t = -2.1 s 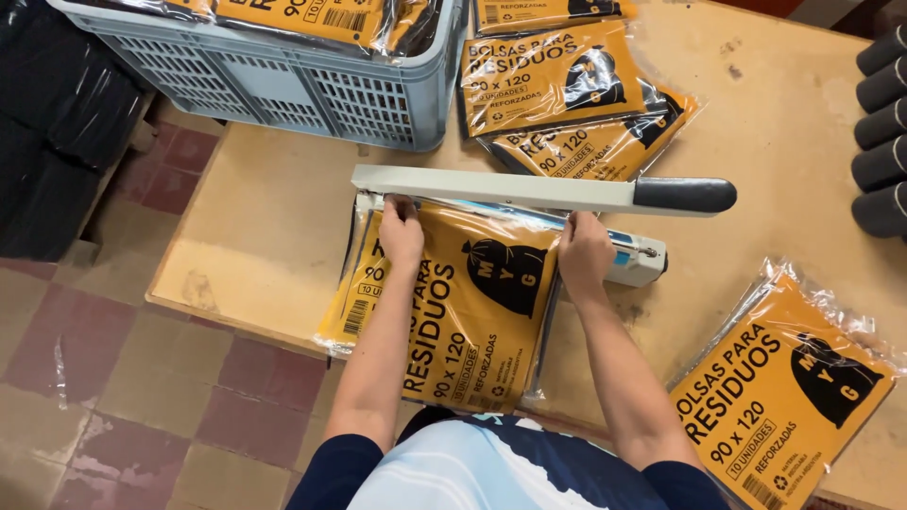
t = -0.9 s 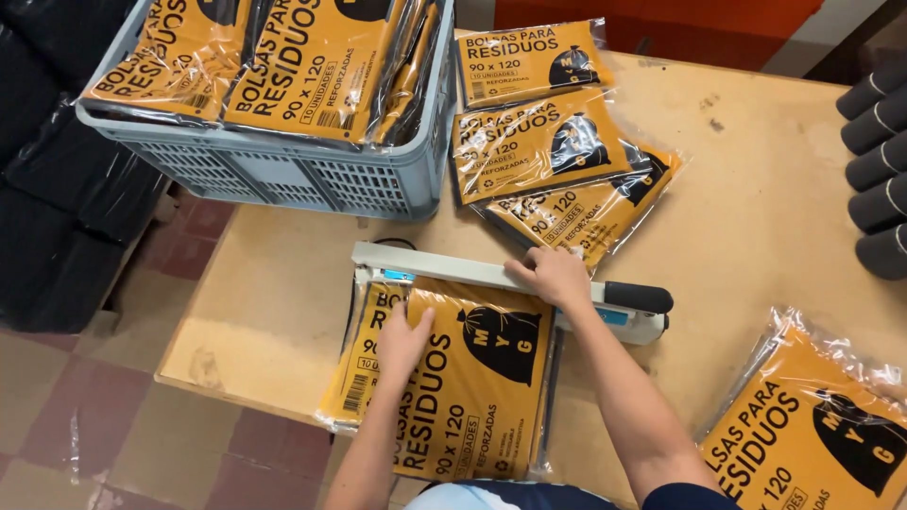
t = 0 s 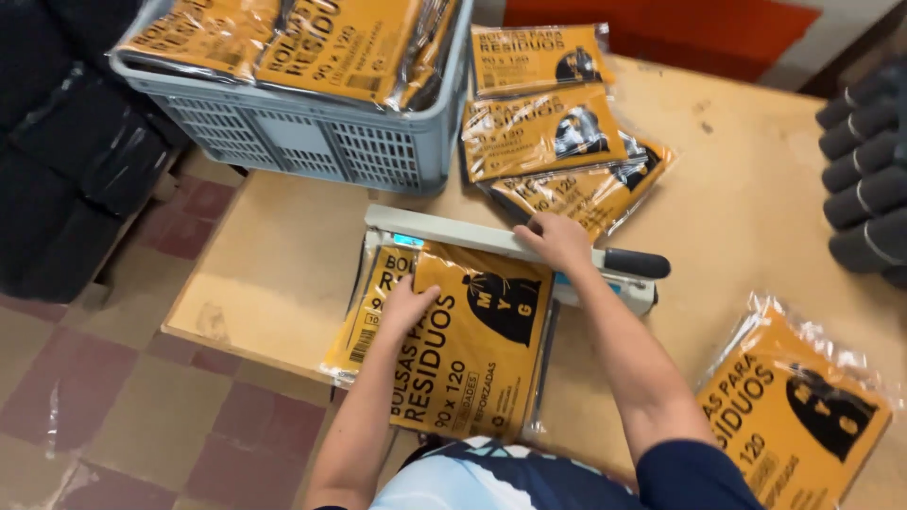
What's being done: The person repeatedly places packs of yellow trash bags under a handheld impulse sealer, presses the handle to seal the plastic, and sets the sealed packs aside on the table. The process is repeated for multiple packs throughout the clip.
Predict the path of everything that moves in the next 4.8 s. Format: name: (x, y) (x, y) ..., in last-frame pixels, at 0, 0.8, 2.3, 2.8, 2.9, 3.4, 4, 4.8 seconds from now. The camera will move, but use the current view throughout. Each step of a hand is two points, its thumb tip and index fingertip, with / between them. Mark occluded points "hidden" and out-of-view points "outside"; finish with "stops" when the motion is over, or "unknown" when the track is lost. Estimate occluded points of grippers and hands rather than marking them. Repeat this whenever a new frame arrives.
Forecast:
yellow trash bag pack: (472, 341) (466, 372) (531, 408) (723, 428) (769, 433) outside (842, 473) (761, 445)
stack of yellow trash bag packs: (787, 408) (787, 408) (787, 408) (787, 408) (787, 408) (787, 408) (787, 408) (756, 451)
left hand: (450, 292)/(430, 287) (424, 352)/(424, 335) (564, 433)/(553, 405) (484, 345)/(468, 354) (485, 354)/(478, 360) (514, 357)/(505, 358) (584, 417)/(576, 412) (690, 420)/(677, 402)
right hand: (513, 229)/(527, 235) (490, 316)/(502, 320) (606, 427)/(610, 400) unknown

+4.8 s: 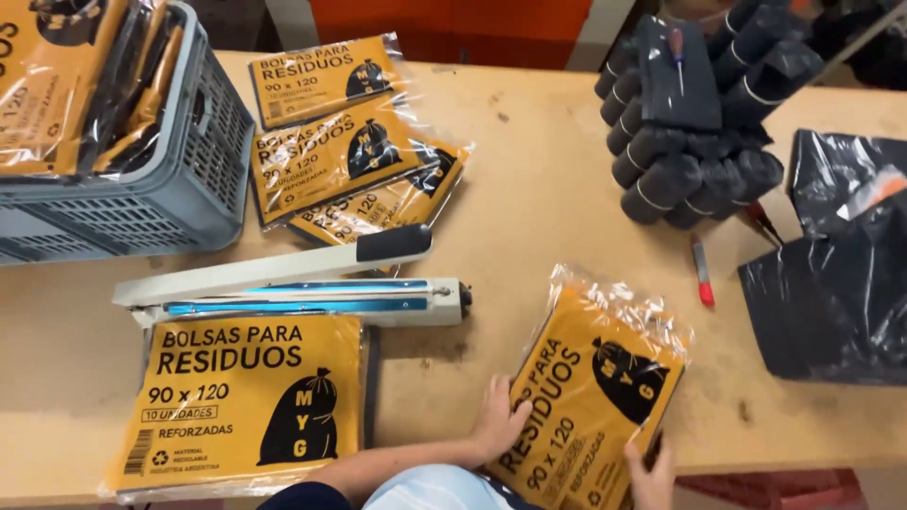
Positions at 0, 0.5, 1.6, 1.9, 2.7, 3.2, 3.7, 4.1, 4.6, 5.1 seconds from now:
yellow trash bag pack: (588, 404) (584, 328) (563, 223) stops
yellow trash bag pack: (340, 156) (340, 156) (340, 156) (332, 153) (326, 137) (283, 179) (201, 256) (57, 392) (66, 385) outside
stack of yellow trash bag packs: (578, 414) (577, 340) hidden hidden hidden hidden hidden hidden hidden hidden
left hand: (528, 400)/(519, 384) (531, 337)/(515, 317) (290, 352)/(273, 343) (294, 360)/(273, 344) (305, 351)/(279, 335) (307, 356)/(290, 338) (226, 366)/(268, 342) (143, 384)/(137, 373) (107, 380)/(84, 368) (22, 483)/(56, 436)
right hand: (628, 442)/(660, 427) (621, 323)/(634, 307) (424, 156)/(423, 167) (414, 136)/(440, 148) (413, 95)/(414, 113) unknown

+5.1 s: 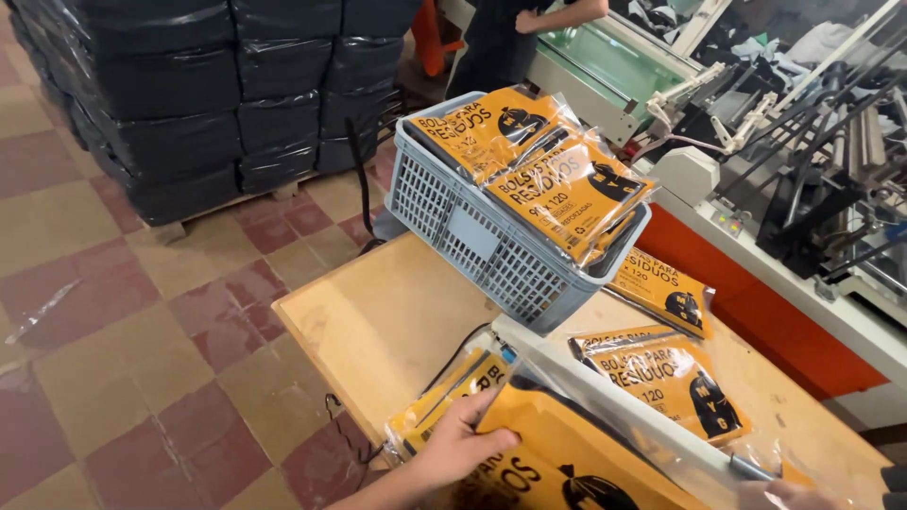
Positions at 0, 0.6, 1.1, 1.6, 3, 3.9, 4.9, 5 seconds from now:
impulse sealer lever with black grip: (631, 414) (631, 414) (631, 414) (631, 414) (603, 418) (603, 419) (614, 423) (622, 422)
yellow trash bag pack: (581, 468) (535, 448) (507, 497) (512, 496) (512, 494) (530, 476) (525, 483) (523, 486)
left hand: (519, 432)/(528, 414) (515, 387)/(511, 389) (513, 376)/(504, 378) (521, 375)/(512, 372) (514, 370)/(507, 368) (531, 405)/(511, 409) (536, 417)/(513, 404) (536, 422)/(514, 404)
right hand: (789, 490)/(778, 500) (636, 439)/(631, 447) (606, 455)/(606, 458) (619, 472)/(625, 473) (601, 397)/(603, 413) (596, 395)/(607, 429) (598, 391)/(606, 409) (607, 389)/(615, 404)

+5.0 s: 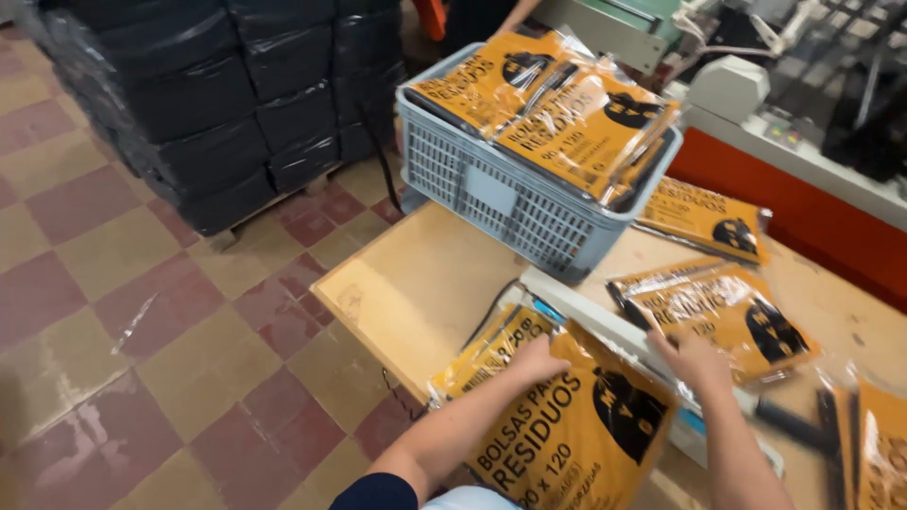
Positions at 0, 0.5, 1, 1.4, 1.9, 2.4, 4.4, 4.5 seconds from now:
impulse sealer lever with black grip: (669, 361) (700, 352) stops
yellow trash bag pack: (570, 432) (607, 468) outside outside outside outside hidden hidden
yellow trash bag pack: (723, 323) (723, 323) (723, 323) (723, 323) (723, 323) (723, 323) hidden (864, 327)
left hand: (577, 370)/(554, 355) (563, 409)/(563, 397) (615, 445)/(615, 442) (678, 493)/(673, 480) outside outside (667, 392)/(638, 346) (666, 384)/(624, 313)
right hand: (648, 330)/(660, 345) (664, 370)/(660, 360) (727, 467)/(726, 479) outside outside outside unknown

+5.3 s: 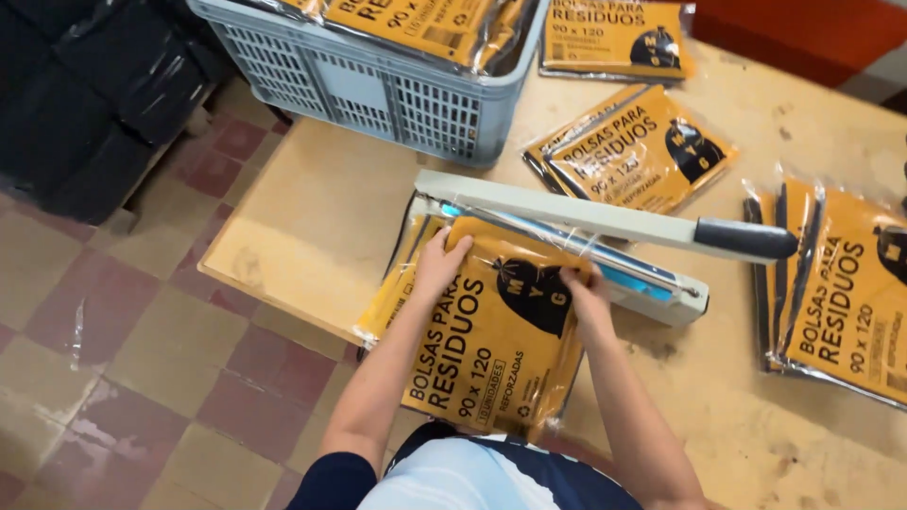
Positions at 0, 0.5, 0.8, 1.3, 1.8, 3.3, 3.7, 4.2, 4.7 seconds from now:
impulse sealer lever with black grip: (602, 215) (602, 215) (602, 215) (602, 215) (602, 215) (558, 231) (560, 232) (589, 212) (589, 212)
yellow trash bag pack: (499, 329) (501, 334) (500, 336) (505, 328) (499, 331) (503, 325) (504, 326) (510, 332) (636, 378)
left hand: (473, 236)/(453, 232) (461, 229)/(464, 230) (459, 227)/(460, 229) (461, 218)/(469, 214) (459, 221)/(451, 214) (482, 261)/(461, 257) (486, 262)/(467, 262) (486, 272)/(475, 265) (592, 357)/(595, 332)
right hand: (554, 261)/(572, 255) (600, 264)/(598, 262) (598, 265)/(609, 266) (604, 256)/(601, 253) (657, 198)/(644, 179) (563, 224)/(579, 239) (567, 224)/(584, 238) (600, 253)/(599, 247) (629, 407)/(639, 404)

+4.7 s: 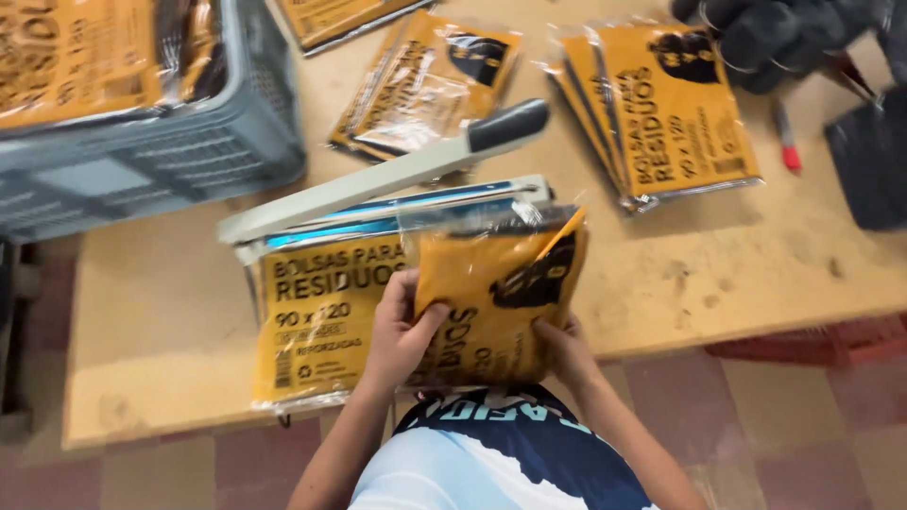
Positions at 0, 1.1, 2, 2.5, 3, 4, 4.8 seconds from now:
yellow trash bag pack: (493, 300) (716, 253) (706, 260) (698, 266) stops
yellow trash bag pack: (437, 88) (437, 88) (434, 95) outside (575, 43) (402, 325) (403, 318)
left hand: (445, 307)/(436, 284) (505, 294)/(503, 279) (397, 274)/(399, 280) (404, 276)/(404, 282) (390, 297)/(324, 227) (303, 253)/(311, 255) (304, 243)/(310, 235)
right hand: (528, 318)/(536, 310) (708, 291)/(733, 316) (475, 65)/(490, 67) outside (756, 133)/(776, 116) (449, 206)/(450, 208) (453, 204)/(446, 201)

